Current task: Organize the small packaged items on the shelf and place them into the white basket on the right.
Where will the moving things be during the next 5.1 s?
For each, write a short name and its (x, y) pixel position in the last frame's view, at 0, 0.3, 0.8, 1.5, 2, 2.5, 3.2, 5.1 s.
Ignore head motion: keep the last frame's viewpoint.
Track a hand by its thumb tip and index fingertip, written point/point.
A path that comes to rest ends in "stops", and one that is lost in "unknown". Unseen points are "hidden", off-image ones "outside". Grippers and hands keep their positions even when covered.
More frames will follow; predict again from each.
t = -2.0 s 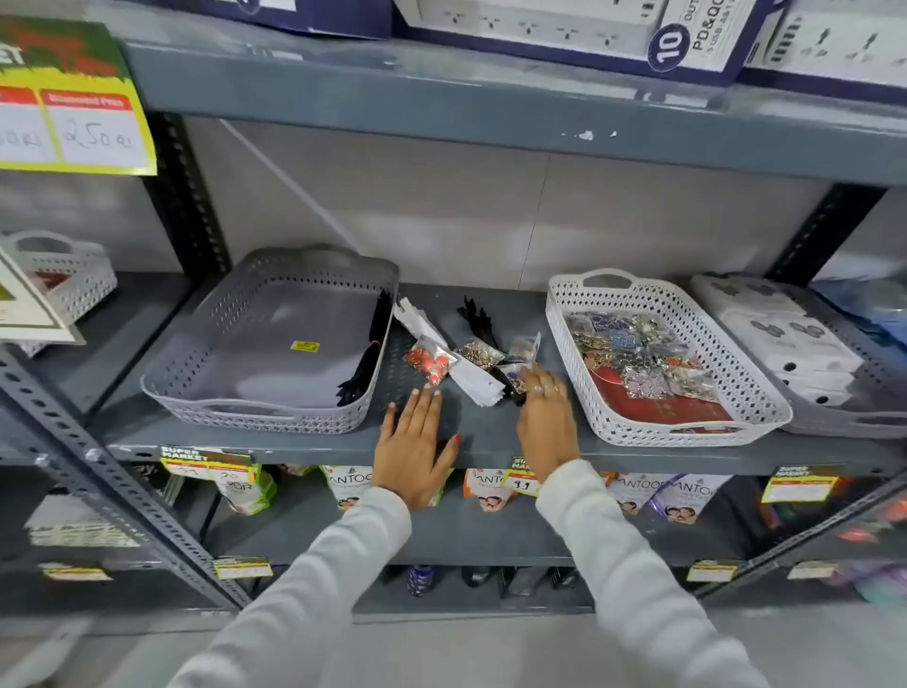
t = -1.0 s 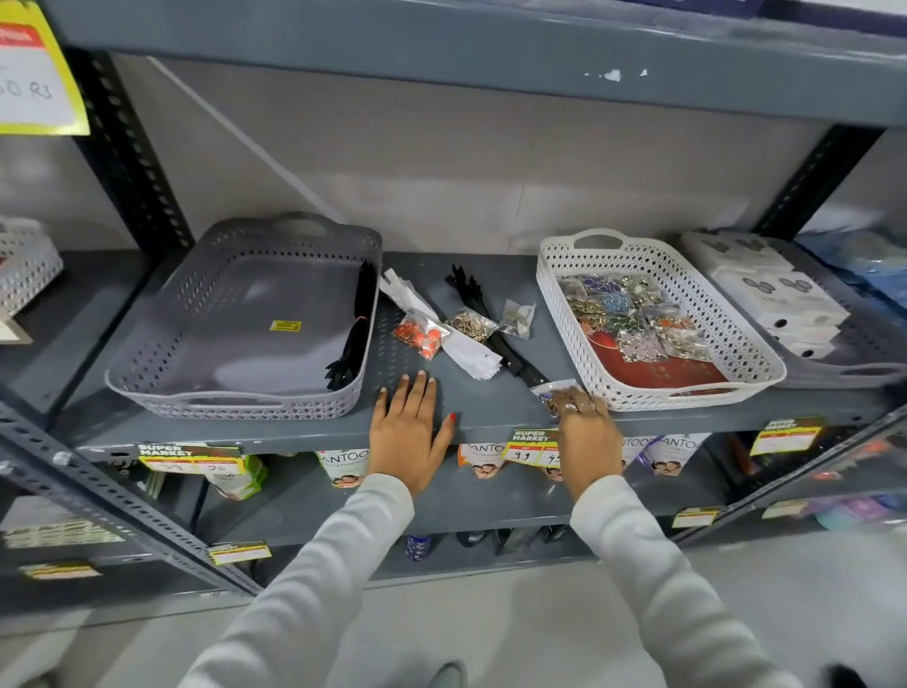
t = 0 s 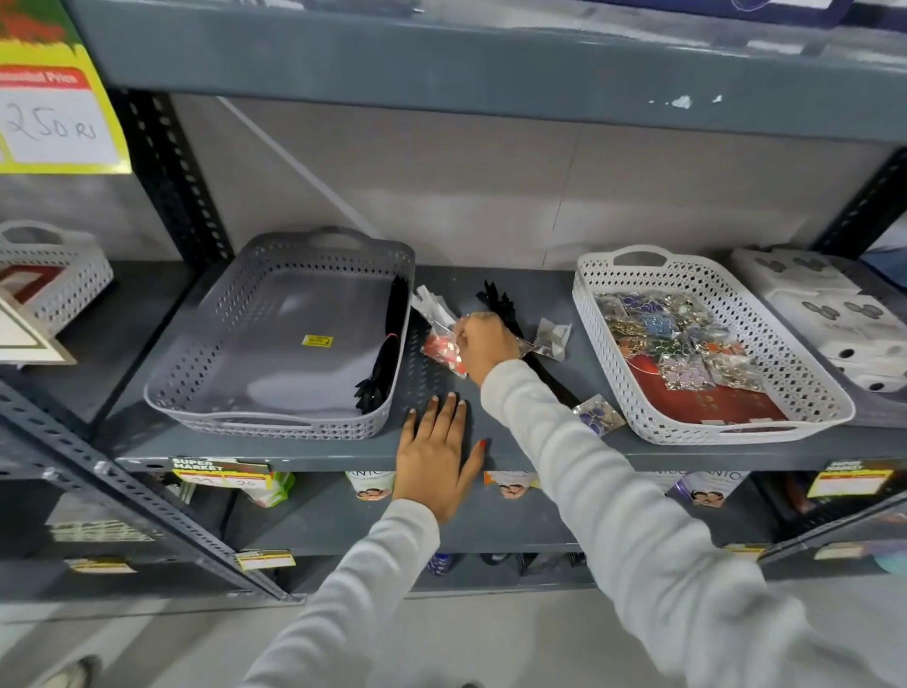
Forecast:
orange bead packet: (445, 350) (546, 344) (566, 390) (580, 383) stops
rose-gold bead packet: (505, 346) (505, 346) (505, 346) (525, 326) (554, 355) (568, 347) stops
white zipper bundle: (437, 315) (437, 315) (437, 315) (437, 315) (437, 315) (462, 340) (428, 327) (428, 327)
black zipper bundle: (527, 352) (527, 352) (527, 352) (527, 352) (527, 352) (527, 352) (486, 294) (455, 329)
left hand: (486, 432)/(460, 401) (480, 440)/(458, 408) (479, 440)/(457, 408) (477, 441)/(454, 418) stops
right hand: (476, 338)/(462, 342) (581, 327)/(570, 324) (578, 372)/(575, 356) (555, 312)/(539, 318) (576, 341)/(569, 330) (461, 353)/(473, 345) (463, 313)/(483, 305) (559, 320)/(557, 319)

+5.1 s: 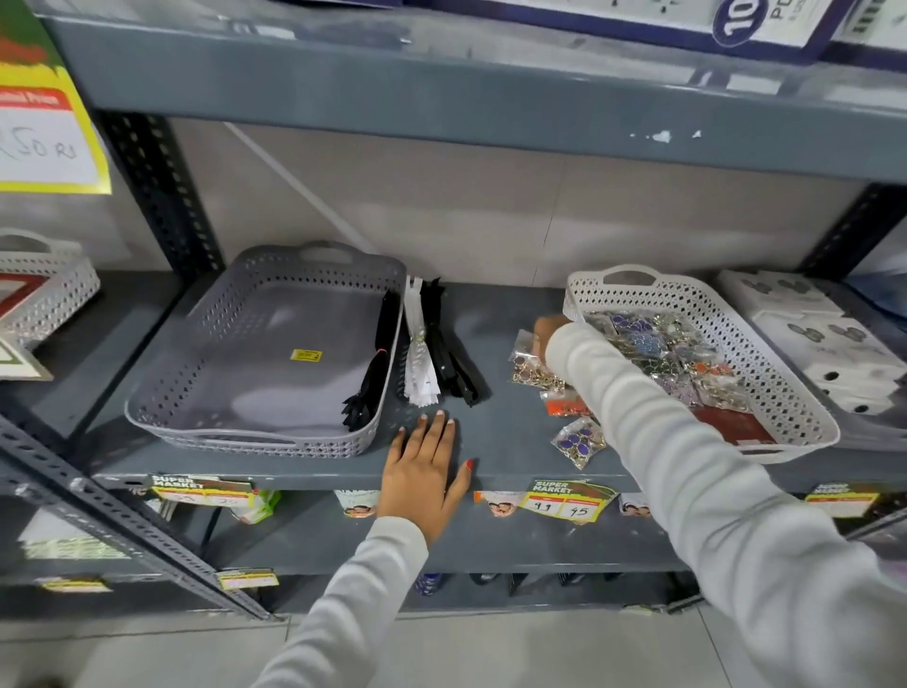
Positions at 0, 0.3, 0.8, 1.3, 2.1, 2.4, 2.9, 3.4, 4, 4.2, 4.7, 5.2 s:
purple bead packet: (580, 441) (580, 441) (580, 441) (580, 441) (580, 441) (580, 441) (562, 409) (648, 388) hidden hidden hidden hidden
orange bead packet: (564, 403) (564, 403) (564, 403) (564, 403) (564, 403) (564, 403) (564, 403) (564, 403) (564, 403) (564, 403) (556, 387) (664, 428)
rose-gold bead packet: (534, 373) (525, 352) (546, 371) stops
small gold bead packet: (524, 346) (524, 346) (515, 332) (513, 309) (540, 346) stops
left hand: (463, 462)/(443, 437) (466, 461)/(444, 437) (463, 462)/(446, 437) (463, 464)/(446, 440) (466, 467)/(444, 447) (474, 463)/(458, 438) (533, 475)/(512, 416) (538, 475)/(515, 414) (532, 469)/(513, 413) (528, 472)/(513, 415) stops
right hand: (549, 338)/(546, 337) (544, 338)/(539, 330) (545, 335)/(527, 318) (536, 319)/(530, 289) (563, 353)/(539, 360) (583, 424)/(559, 414) (585, 387)/(564, 391) (671, 351)/(665, 344) (631, 356)/(623, 355) (576, 360)/(555, 354) (574, 362)/(553, 365) (653, 404)/(649, 410)

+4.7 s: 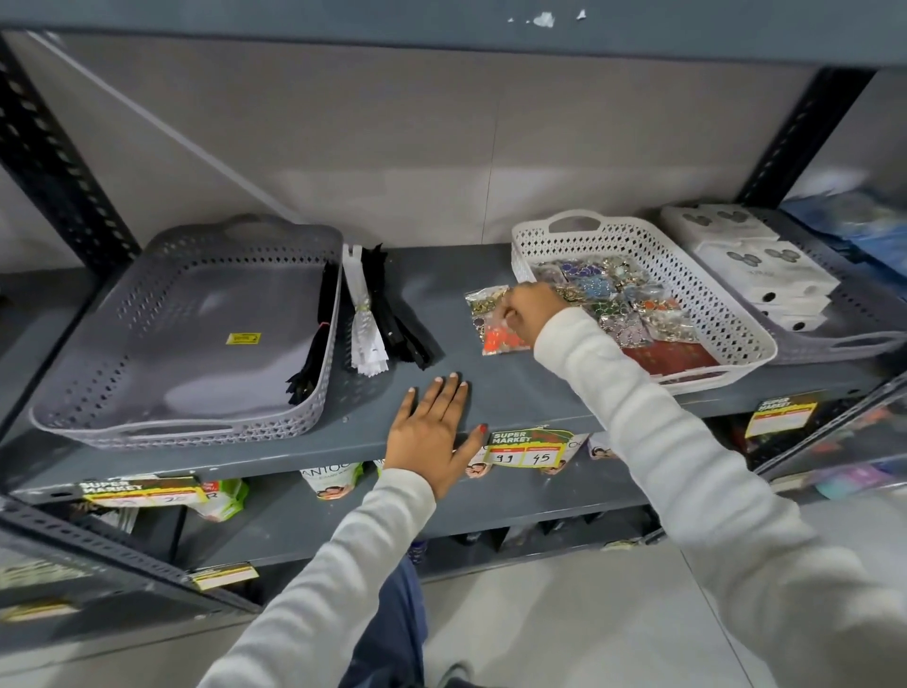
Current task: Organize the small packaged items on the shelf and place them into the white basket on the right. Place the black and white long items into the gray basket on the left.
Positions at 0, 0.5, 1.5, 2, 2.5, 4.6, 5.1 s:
orange bead packet: (502, 336) (611, 364) (602, 360) stops
rose-gold bead packet: (486, 322) (486, 322) (490, 326) hidden hidden (640, 359) (640, 359)
left hand: (483, 424)/(464, 372) (487, 421)/(464, 378) (488, 422)/(465, 376) (483, 414)/(456, 400) (481, 411)/(456, 396) (487, 421)/(464, 381) (403, 315)/(400, 297)
right hand: (521, 311)/(501, 317) (602, 343)/(599, 350) (511, 304)/(494, 311) unknown

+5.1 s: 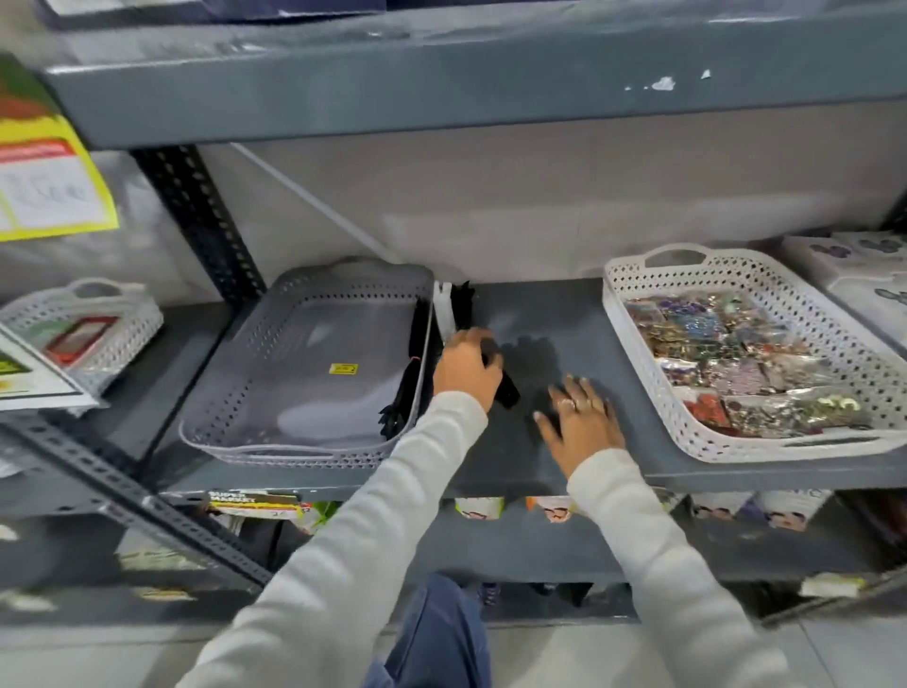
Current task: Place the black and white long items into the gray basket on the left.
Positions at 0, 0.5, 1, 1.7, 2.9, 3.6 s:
white zipper bundle: (446, 318) (446, 318) (446, 318) (446, 318) (479, 325) (362, 339)
black zipper bundle: (478, 345) (484, 340) (477, 287) (406, 359) (377, 340) (377, 340)
left hand: (490, 354)/(488, 335) (498, 340)/(470, 336) (467, 289)/(467, 295) (417, 362)/(402, 361) (467, 318)/(454, 317) (360, 344)/(350, 337)

